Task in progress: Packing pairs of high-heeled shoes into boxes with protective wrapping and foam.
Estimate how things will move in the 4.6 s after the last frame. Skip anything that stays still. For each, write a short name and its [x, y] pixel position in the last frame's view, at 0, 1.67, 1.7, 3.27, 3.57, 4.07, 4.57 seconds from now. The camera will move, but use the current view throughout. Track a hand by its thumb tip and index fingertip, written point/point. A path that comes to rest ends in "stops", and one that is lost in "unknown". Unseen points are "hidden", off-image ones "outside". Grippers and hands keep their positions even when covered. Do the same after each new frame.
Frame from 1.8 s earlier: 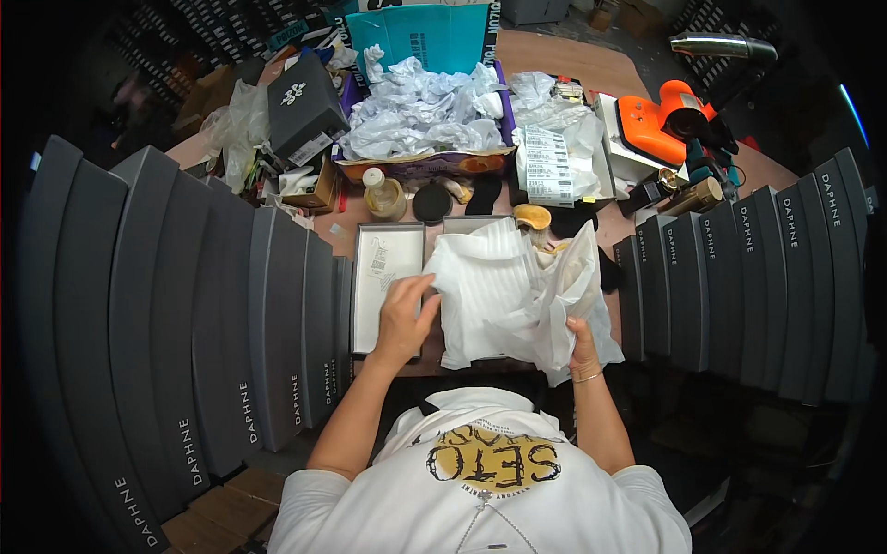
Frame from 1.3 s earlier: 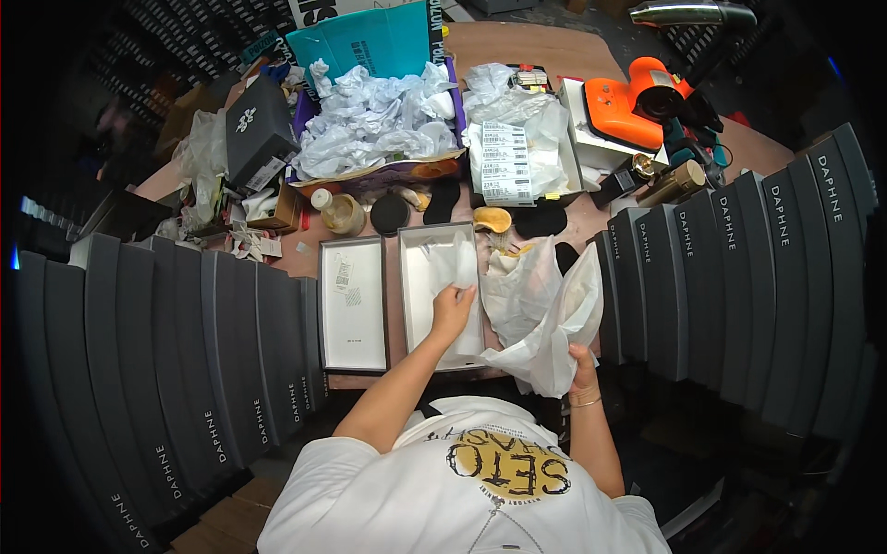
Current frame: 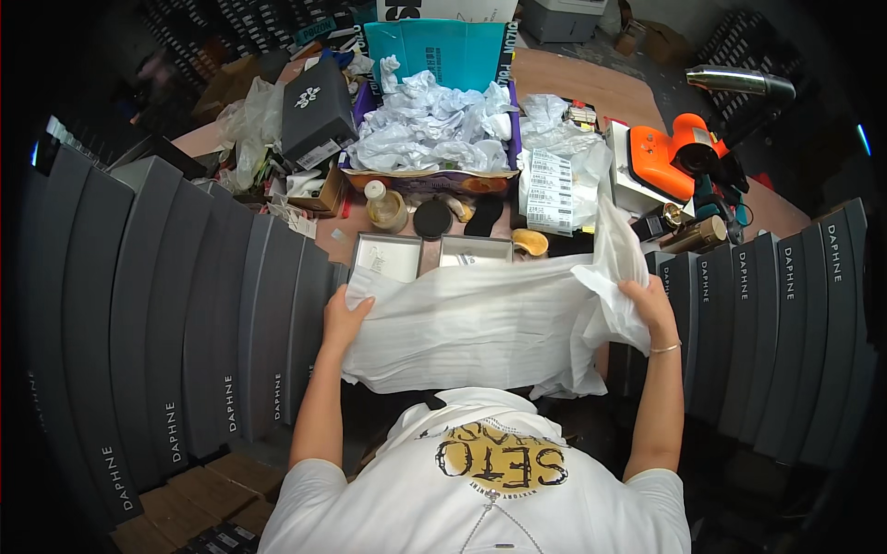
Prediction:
white ribbed foam sheet: [464, 327] [509, 302] [508, 304] [542, 303] [542, 303] [542, 303] [488, 297]
shoe wrapped in a white dust bag: [617, 277] [566, 376] [566, 376] [471, 329] [470, 334] [472, 282] [465, 279]
gray shoebox lid with white logo: [387, 260] [387, 260] [387, 260] [387, 260] [387, 260] [387, 260] [377, 298]
left hand: [371, 297]/[361, 292] [422, 339]/[428, 319] [422, 342]/[429, 322] [479, 329]/[507, 321] [420, 351]/[418, 294] [471, 323]/[471, 315] [385, 278]/[363, 261]
right hand: [621, 285]/[613, 283] [459, 333]/[474, 303] [466, 332]/[483, 298] [456, 405]/[445, 410] [529, 367]/[512, 347] [479, 342]/[484, 314] [510, 321]/[516, 298]

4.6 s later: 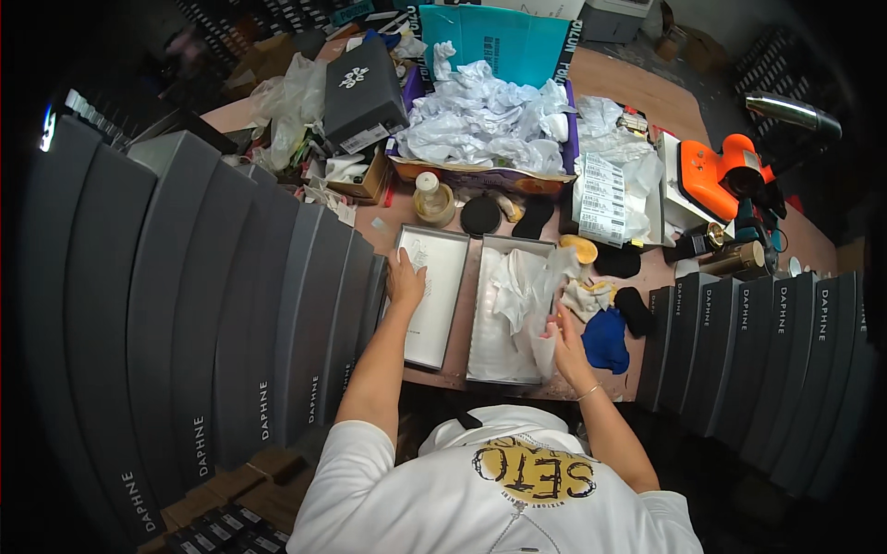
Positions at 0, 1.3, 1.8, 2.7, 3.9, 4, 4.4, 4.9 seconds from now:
white ribbed foam sheet: [546, 307] [523, 330] hidden hidden hidden hidden hidden hidden
gray shoebox base: [510, 312] [510, 312] [515, 320] [856, 333] hidden hidden hidden hidden
gray shoebox lid with white logo: [428, 296] [452, 300] [539, 332] hidden hidden hidden hidden hidden
left hand: [427, 271]/[406, 252] [434, 355]/[429, 347] [493, 350]/[478, 326] [751, 427]/[786, 381] unknown
right hand: [554, 329]/[561, 305] [495, 352]/[500, 302] [554, 313]/[557, 305] [721, 519]/outside unknown

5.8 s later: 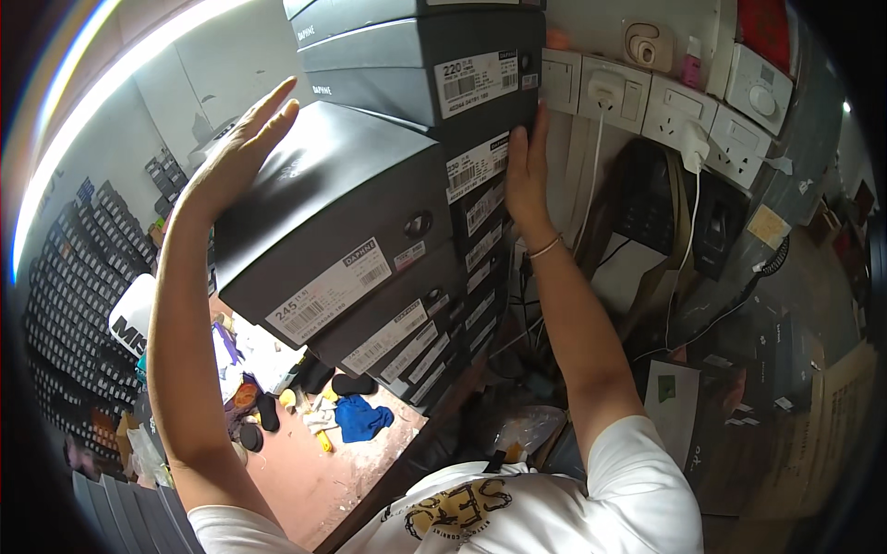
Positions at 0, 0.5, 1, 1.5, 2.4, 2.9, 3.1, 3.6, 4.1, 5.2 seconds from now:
gray Daphne shoebox base: hidden hidden hidden hidden [263, 486] [232, 486] [220, 477] stops
gray Daphne shoebox lid with flower logo: hidden hidden hidden hidden [270, 481] [246, 523] [231, 515] stops
green high-heeled shoe: hidden hidden hidden hidden hidden [257, 466] [272, 460] [247, 495] [267, 506] [224, 503]
green high-heeled shoe: hidden hidden hidden hidden hidden [292, 491] [292, 491] hidden hidden [285, 512]
left hand: [295, 108]/[290, 89] [238, 107]/[224, 88] [346, 508]/[328, 491] [250, 542]/[232, 529] [294, 498]/[306, 496] [279, 524]/[254, 515] [292, 495]/[277, 482] [252, 486]/[280, 472] [274, 506]/[293, 498] [279, 513]/[297, 502]
right hand: [516, 129]/[541, 102] [530, 122]/[540, 106] outside unknown

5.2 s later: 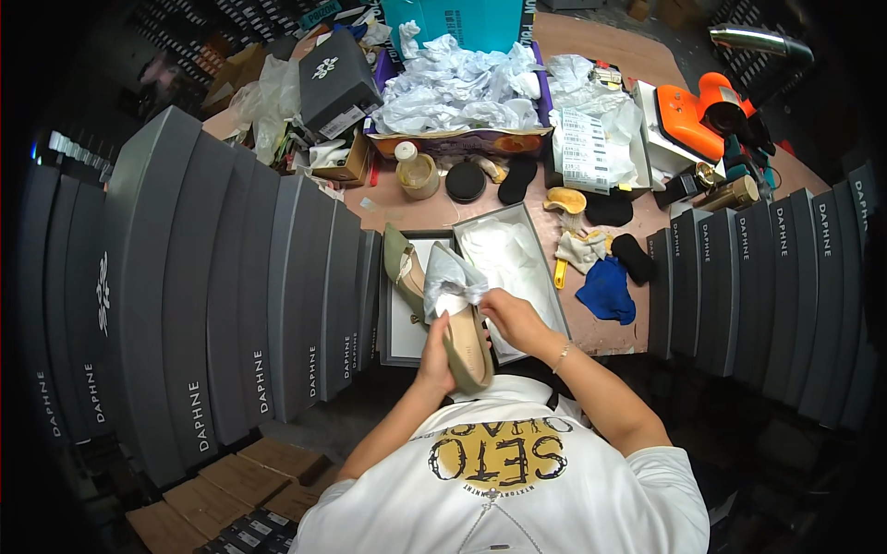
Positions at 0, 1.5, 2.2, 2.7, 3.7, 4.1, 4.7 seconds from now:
gray Daphne shoebox base: [510, 280] [510, 280] [510, 280] [492, 266] [515, 283] stops
green high-heeled shoe: [460, 321] [439, 227] [439, 227] [439, 227] [439, 227] [450, 264] [446, 244]
white fabric dust bags: [504, 259] [493, 259] [478, 273] [548, 307] [495, 257] stops
thin white tissue paper: [452, 277] [561, 265] hidden hidden [523, 275] stops
left hand: [445, 311]/[473, 312] [447, 257]/[454, 244] [445, 265]/[463, 256] [535, 328]/[532, 294] [479, 283]/[476, 277] [437, 237]/[430, 233] [392, 253]/[399, 260]
right hand: [486, 307]/[485, 299] [542, 272]/[551, 265] [504, 313]/[501, 291] [544, 328]/[556, 297] [518, 307]/[516, 280] [507, 318]/[510, 297] [507, 317]/[508, 295]

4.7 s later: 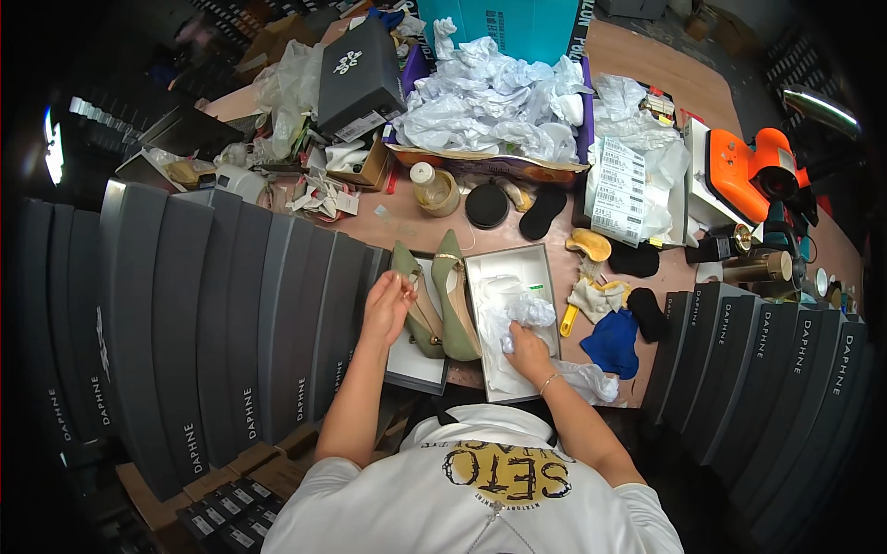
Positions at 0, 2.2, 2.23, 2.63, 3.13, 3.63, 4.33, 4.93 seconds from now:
thin white tissue paper: [529, 314] [484, 288] [485, 285] [484, 307] [479, 305] [481, 286] [514, 302] [506, 233]
crumpled white stuffing paper: hidden hidden hidden hidden [511, 115] [518, 82] [479, 216] [468, 341]
left hand: [396, 277]/[403, 285] [466, 317]/[458, 292] [466, 316]/[455, 292] [412, 288]/[423, 282] [435, 294]/[437, 285] [442, 274]/[451, 266] [478, 252]/[477, 236] [492, 304]/[484, 279]
right hand: [507, 349]/[512, 327] [518, 345]/[518, 333] [518, 343]/[518, 332] [535, 363]/[541, 359] [499, 120]/[503, 113] [561, 69]/[548, 69] [511, 230]/[498, 201] [494, 288]/[491, 279]

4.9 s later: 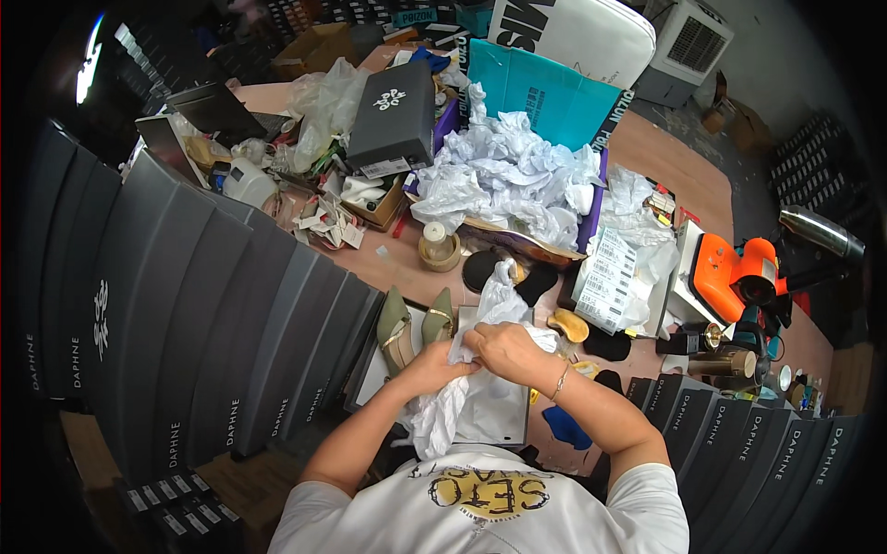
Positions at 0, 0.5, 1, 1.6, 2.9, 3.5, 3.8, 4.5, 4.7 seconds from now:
thin white tissue paper: [499, 305] [490, 325] stops
crumpled white stuffing paper: [446, 395] [423, 407] [426, 337] [468, 397] [446, 418] [499, 432] [480, 424] [484, 468] [463, 465]
left hand: [475, 366]/[470, 341] [396, 421]/[408, 420] [407, 331]/[422, 321] [461, 412]/[460, 380] [419, 442]/[433, 431] [444, 480]/[457, 462] [468, 458]/[476, 417] [471, 467]/[487, 426] [458, 443]/[465, 436]
right hand: [480, 352]/[479, 344] [542, 254]/[547, 258] [445, 378]/[455, 377] [483, 403]/[483, 398] [449, 445]/[457, 424] [547, 426]/[547, 407] [513, 438]/[517, 418] [496, 452]/[498, 434] [481, 467]/[470, 447]

